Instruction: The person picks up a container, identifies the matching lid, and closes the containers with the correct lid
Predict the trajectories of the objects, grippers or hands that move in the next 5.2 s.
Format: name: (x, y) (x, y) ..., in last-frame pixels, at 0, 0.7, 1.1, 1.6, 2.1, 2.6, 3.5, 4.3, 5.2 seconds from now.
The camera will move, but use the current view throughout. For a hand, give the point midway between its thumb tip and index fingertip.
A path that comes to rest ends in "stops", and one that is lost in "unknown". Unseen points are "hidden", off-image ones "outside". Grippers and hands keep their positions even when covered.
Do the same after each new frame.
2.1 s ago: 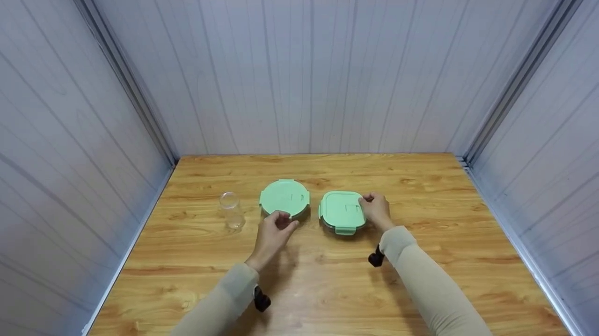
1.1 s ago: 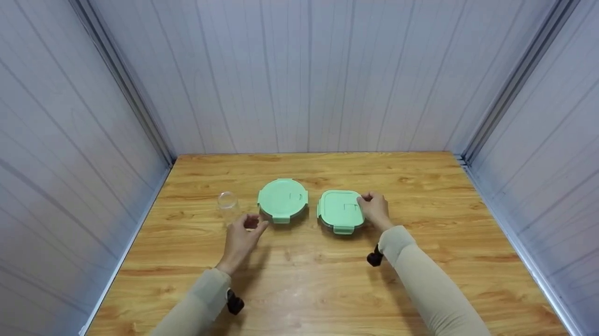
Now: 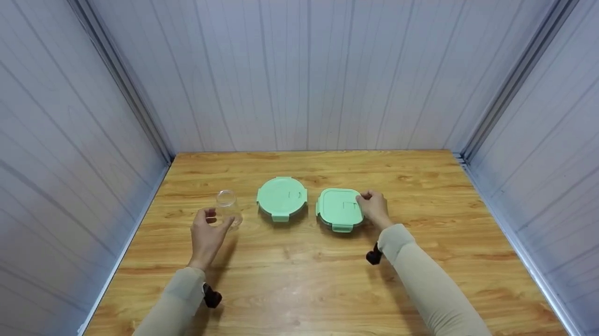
clear plastic jar: (229, 209) (229, 209) (229, 209) (229, 209) (229, 209) (230, 208) (234, 205) (252, 199) (279, 207)
left hand: (222, 212) (220, 204) (224, 204) (226, 204) (228, 205) (229, 204) (233, 200) (250, 197) (278, 206)

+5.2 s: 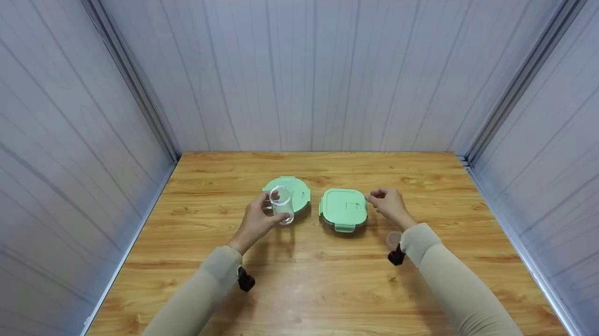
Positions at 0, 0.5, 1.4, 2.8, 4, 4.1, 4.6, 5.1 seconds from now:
clear plastic jar: (283, 205) (294, 211) (318, 229) (327, 243) stops
small round translucent lid: (393, 240) (393, 240) (393, 240) (397, 240) (395, 234) (393, 233) (392, 224) (388, 221)
left hand: (281, 205) (294, 211) (318, 226) (328, 239) (327, 245) stops
right hand: (365, 194) (370, 198) (376, 212) (385, 235) (386, 234) (385, 232) (384, 222) (380, 220)

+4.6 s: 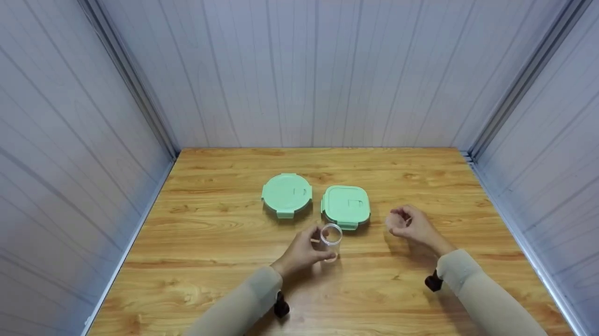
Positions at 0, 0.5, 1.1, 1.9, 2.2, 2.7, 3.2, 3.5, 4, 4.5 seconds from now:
small round translucent lid: (395, 222) (391, 219) (385, 215) (370, 216) (363, 218) (350, 221) (340, 226) (336, 228) (332, 230) (332, 232)
right hand: (387, 220) (383, 217) (377, 213) (363, 215) (358, 217) (344, 221) (333, 225) (328, 228) (325, 232) (324, 232)

